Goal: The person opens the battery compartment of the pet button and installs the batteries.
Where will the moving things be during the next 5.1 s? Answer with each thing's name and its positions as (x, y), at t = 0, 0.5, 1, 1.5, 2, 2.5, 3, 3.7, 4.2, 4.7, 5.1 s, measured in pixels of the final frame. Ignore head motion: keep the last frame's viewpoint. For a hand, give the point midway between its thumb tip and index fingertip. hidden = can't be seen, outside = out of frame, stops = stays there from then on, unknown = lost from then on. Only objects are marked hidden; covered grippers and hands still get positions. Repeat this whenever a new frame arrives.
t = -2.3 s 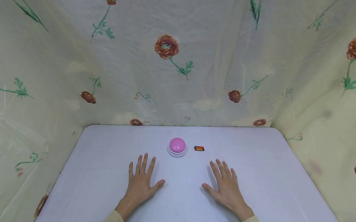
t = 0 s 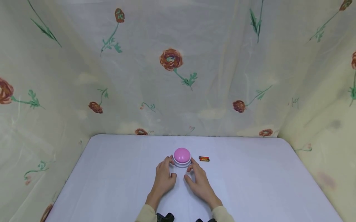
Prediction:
pink and white pet button: (182, 157) (182, 161) (181, 162) (181, 164) (182, 167) (184, 170) stops
left hand: (180, 165) (181, 161) (183, 159) (183, 158) (183, 159) (189, 165) stops
right hand: (193, 169) (193, 169) (194, 164) (198, 162) (197, 163) (197, 163) (194, 165) (190, 169) (192, 170) stops

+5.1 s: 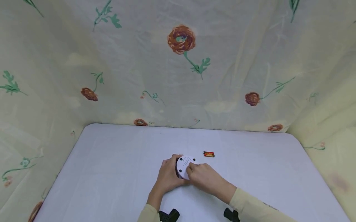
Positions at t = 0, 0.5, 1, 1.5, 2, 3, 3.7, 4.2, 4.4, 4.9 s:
white battery cover: (185, 172) (185, 172) (184, 172) (186, 172) (187, 170) (191, 191) (189, 203) stops
right hand: (196, 168) (197, 170) (197, 168) (197, 169) (199, 171) (201, 192) (200, 203) (205, 175) (210, 160) (218, 152)

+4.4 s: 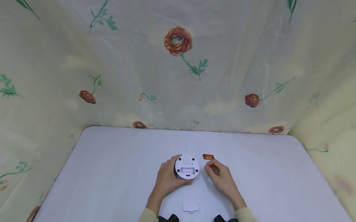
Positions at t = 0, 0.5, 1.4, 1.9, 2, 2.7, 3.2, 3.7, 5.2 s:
red and black battery: (209, 158) (209, 158) (209, 158) (208, 158) (209, 158) (208, 158) (207, 158) (209, 157) (202, 165)
right hand: (210, 163) (218, 155) (216, 156) (216, 156) (216, 156) (215, 156) (214, 157) (216, 154) (209, 159)

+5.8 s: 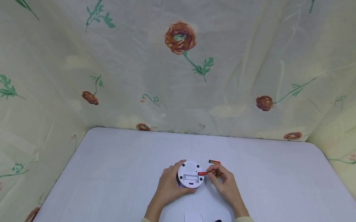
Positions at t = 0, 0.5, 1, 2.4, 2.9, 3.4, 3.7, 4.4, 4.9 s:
red and black battery: (204, 174) (202, 175) (199, 177) (193, 177) stops
right hand: (212, 168) (210, 168) (209, 170) (204, 173) stops

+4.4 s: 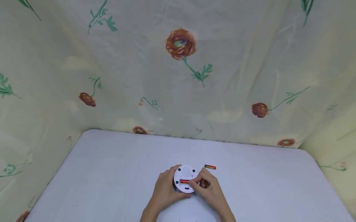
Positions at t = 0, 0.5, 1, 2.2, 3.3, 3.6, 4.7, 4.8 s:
red and black battery: (210, 167) (210, 167) (210, 167) (210, 170) (213, 166) (212, 167) (205, 172) (205, 173)
right hand: (198, 178) (199, 177) (213, 162) (213, 165) (217, 160) (216, 160) (211, 164) (211, 165)

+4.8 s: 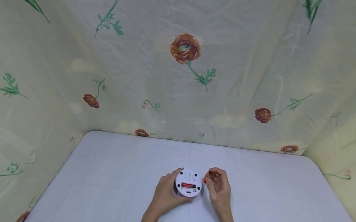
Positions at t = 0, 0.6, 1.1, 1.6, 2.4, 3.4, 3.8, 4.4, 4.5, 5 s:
red and black battery: (207, 178) (206, 179) (200, 182) (195, 184) (193, 186) (191, 187) stops
right hand: (213, 170) (212, 170) (206, 172) (200, 177) (197, 178) (195, 179) (192, 181) (188, 182) (188, 181) (188, 174)

